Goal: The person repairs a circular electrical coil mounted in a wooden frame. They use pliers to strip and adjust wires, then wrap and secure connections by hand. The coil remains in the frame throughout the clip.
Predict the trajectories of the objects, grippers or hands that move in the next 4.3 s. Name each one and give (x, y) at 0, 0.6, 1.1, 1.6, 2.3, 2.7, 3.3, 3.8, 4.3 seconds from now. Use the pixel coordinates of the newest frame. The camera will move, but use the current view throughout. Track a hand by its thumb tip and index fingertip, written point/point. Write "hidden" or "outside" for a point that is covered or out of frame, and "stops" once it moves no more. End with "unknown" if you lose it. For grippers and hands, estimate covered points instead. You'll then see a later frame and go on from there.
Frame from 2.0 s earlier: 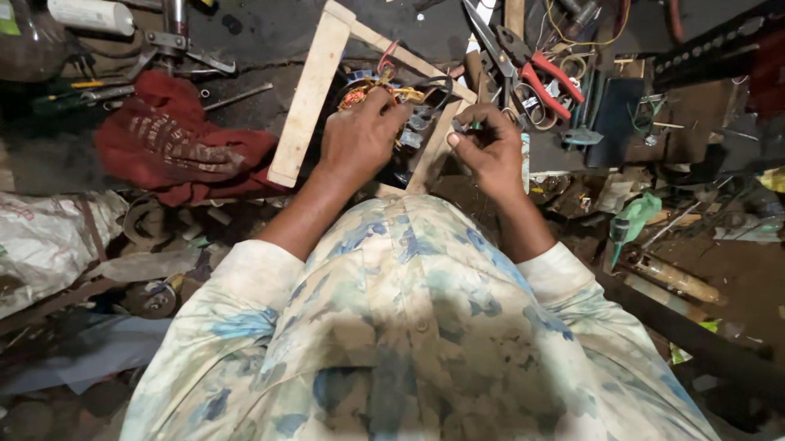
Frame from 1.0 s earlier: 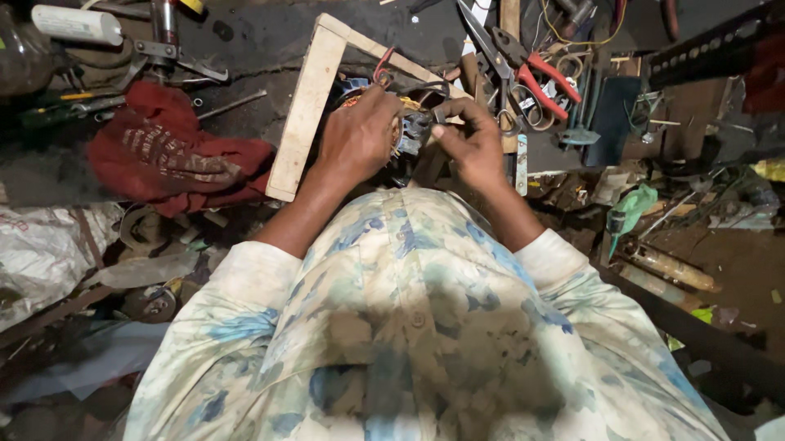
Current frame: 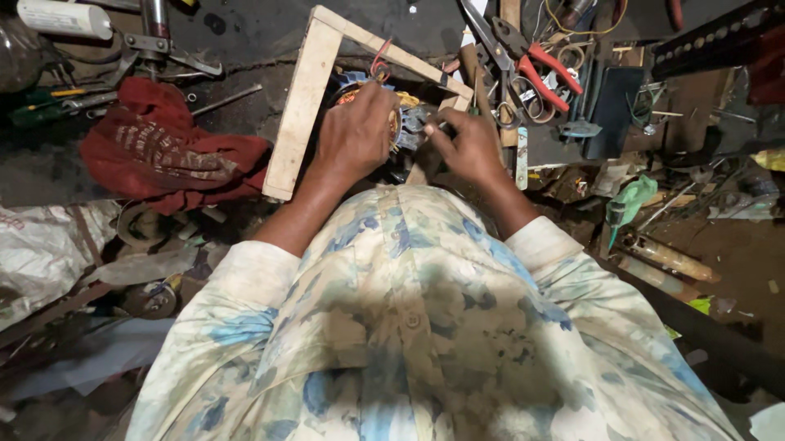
slim metal knife: (427, 118) (427, 93) hidden hidden (455, 149) hidden hidden hidden hidden
right hand: (428, 128)/(433, 119) (422, 105)/(430, 88) (405, 94)/(414, 91) (409, 101)/(418, 108) (448, 97)/(449, 97) (406, 129)/(419, 111) (410, 117)/(422, 105) (401, 120)/(409, 110) (410, 122)/(422, 109)

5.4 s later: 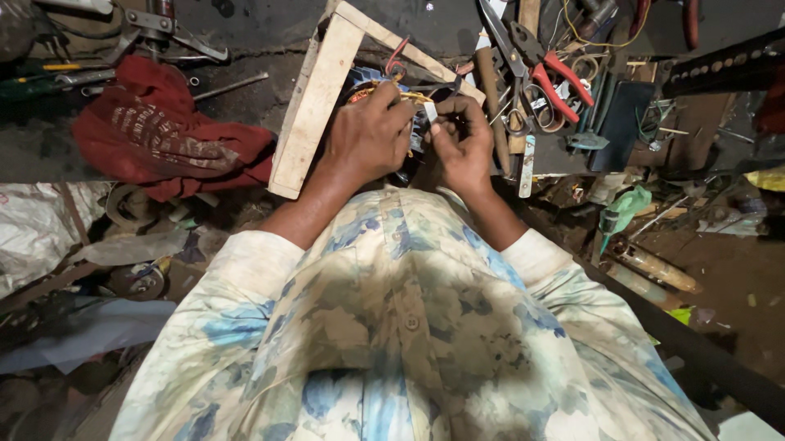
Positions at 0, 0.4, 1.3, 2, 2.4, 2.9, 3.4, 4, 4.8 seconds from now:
slim metal knife: (430, 113) (426, 109) (453, 103) (497, 39) (511, 35) (463, 82) (426, 118) (425, 120) (433, 185)
left hand: (407, 124)/(413, 109) (409, 116)/(412, 105) (408, 119)/(417, 103) (419, 106)/(424, 90) (422, 106)/(427, 93) (418, 113)/(422, 98) (411, 113)/(421, 97) (416, 112)/(420, 103) (416, 121)/(425, 107)
right hand: (433, 125)/(439, 112) (418, 123)/(432, 109) (449, 114)/(464, 98) (438, 112)/(430, 101) (437, 114)/(439, 89) (452, 125)/(465, 117) (426, 128)/(433, 115) (423, 128)/(430, 118) (431, 126)/(438, 119)

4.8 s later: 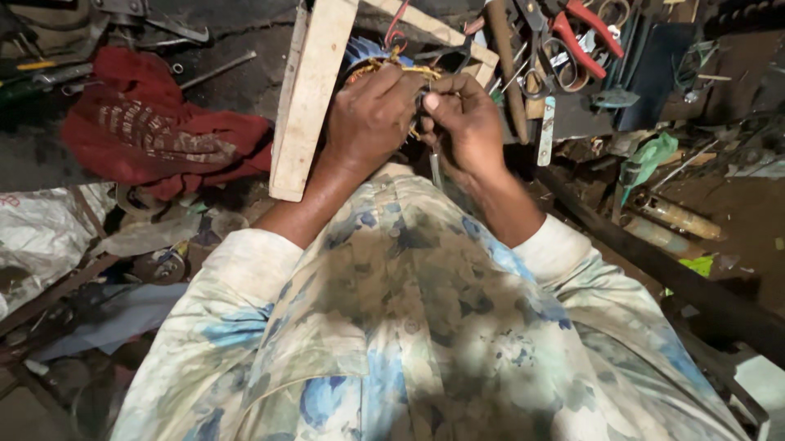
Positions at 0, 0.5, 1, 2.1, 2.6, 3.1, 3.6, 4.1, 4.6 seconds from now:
slim metal knife: (434, 163) (430, 172) hidden (452, 164) (441, 162) (458, 47) outside outside outside
left hand: (410, 95)/(418, 79) (411, 96)/(415, 84) (409, 92)/(415, 80) (410, 92)/(415, 77) (411, 90)/(415, 76) (407, 90)/(415, 73) (388, 70)/(395, 58) (390, 68)/(400, 55) (414, 66)/(408, 49)
right hand: (428, 97)/(436, 88) (425, 103)/(422, 96) (458, 108)/(463, 93) (462, 72)/(465, 64) (422, 92)/(432, 72) (460, 64)/(461, 43) (443, 67)/(414, 91) (434, 70)/(426, 77) (444, 31)/(435, 36)

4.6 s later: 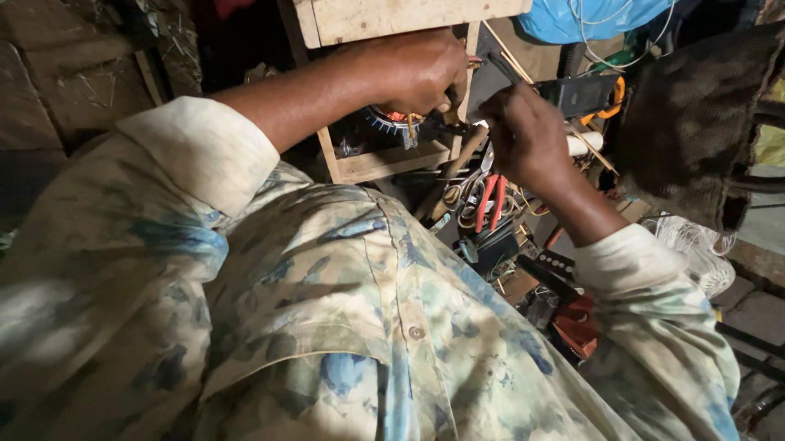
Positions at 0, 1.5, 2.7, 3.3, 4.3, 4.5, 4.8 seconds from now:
slim metal knife: (507, 70) hidden hidden (387, 171) (391, 181) stops
left hand: (440, 107)/(447, 94) (435, 107)/(446, 104) (439, 109)/(451, 104) (443, 105)/(455, 106) (442, 112)/(458, 109) (448, 113)/(459, 110) (448, 117)/(465, 116)
right hand: (489, 115)/(486, 111) (439, 122)/(457, 116) (455, 137)/(463, 132) (430, 128)/(438, 127) (435, 135)/(449, 133) (466, 148)/(471, 146) (451, 145)/(460, 142)

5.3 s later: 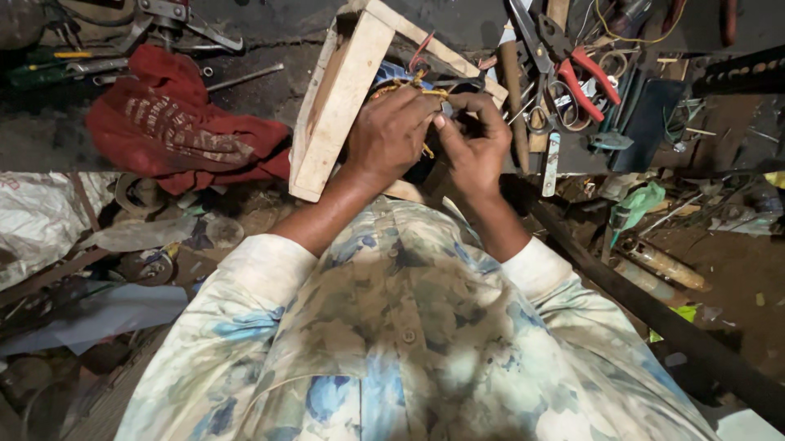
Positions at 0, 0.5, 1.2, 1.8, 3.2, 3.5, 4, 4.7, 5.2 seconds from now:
slim metal knife: (445, 109) hidden hidden (440, 119) (544, 52) (529, 64) hidden hidden hidden
left hand: (430, 115)/(437, 102) (425, 117)/(434, 103) (427, 115)/(433, 104) (429, 116)/(436, 104) (442, 126)/(450, 115) (441, 116)/(443, 113) (435, 129)/(451, 110) (445, 120)/(459, 105) (451, 107)/(463, 97)
right hand: (439, 119)/(451, 106) (454, 125)/(464, 100) (457, 122)/(460, 107) (445, 127)/(452, 112) (476, 131)/(472, 120) (459, 130)/(462, 106) (481, 132)/(495, 112) (475, 131)/(488, 118) (474, 139)/(487, 128)

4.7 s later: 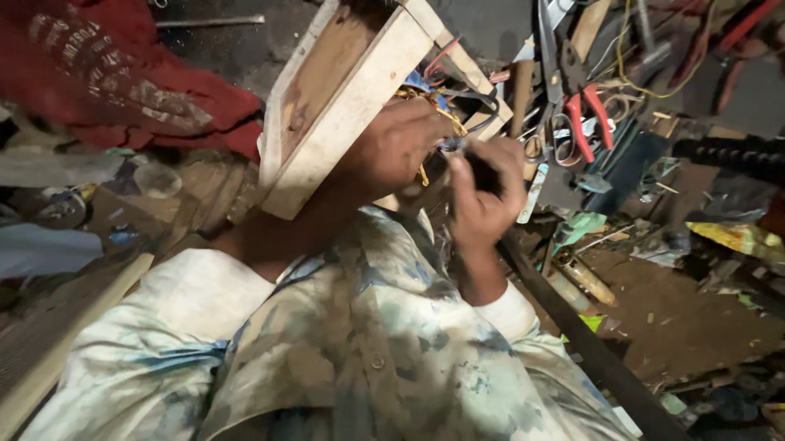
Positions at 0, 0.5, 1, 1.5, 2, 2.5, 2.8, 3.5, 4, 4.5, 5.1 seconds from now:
left hand: (429, 142)/(449, 129) (438, 126)/(453, 119) (434, 129)/(445, 120) (427, 179)/(427, 159) (424, 138)/(422, 129) (434, 129)/(437, 118) (435, 129)/(440, 117) (441, 133)/(443, 124) (440, 134)/(440, 126) (434, 130)/(443, 120) (435, 135)/(445, 129)
right hand: (460, 161)/(477, 151) (455, 165)/(472, 156) (526, 131)/(540, 122) (456, 133)/(463, 119) (442, 131)/(448, 124) (451, 147)/(452, 134) (454, 145)/(447, 131) (451, 116)/(464, 132) (455, 131)/(454, 129) (462, 142)/(457, 135) (458, 118)/(460, 132)

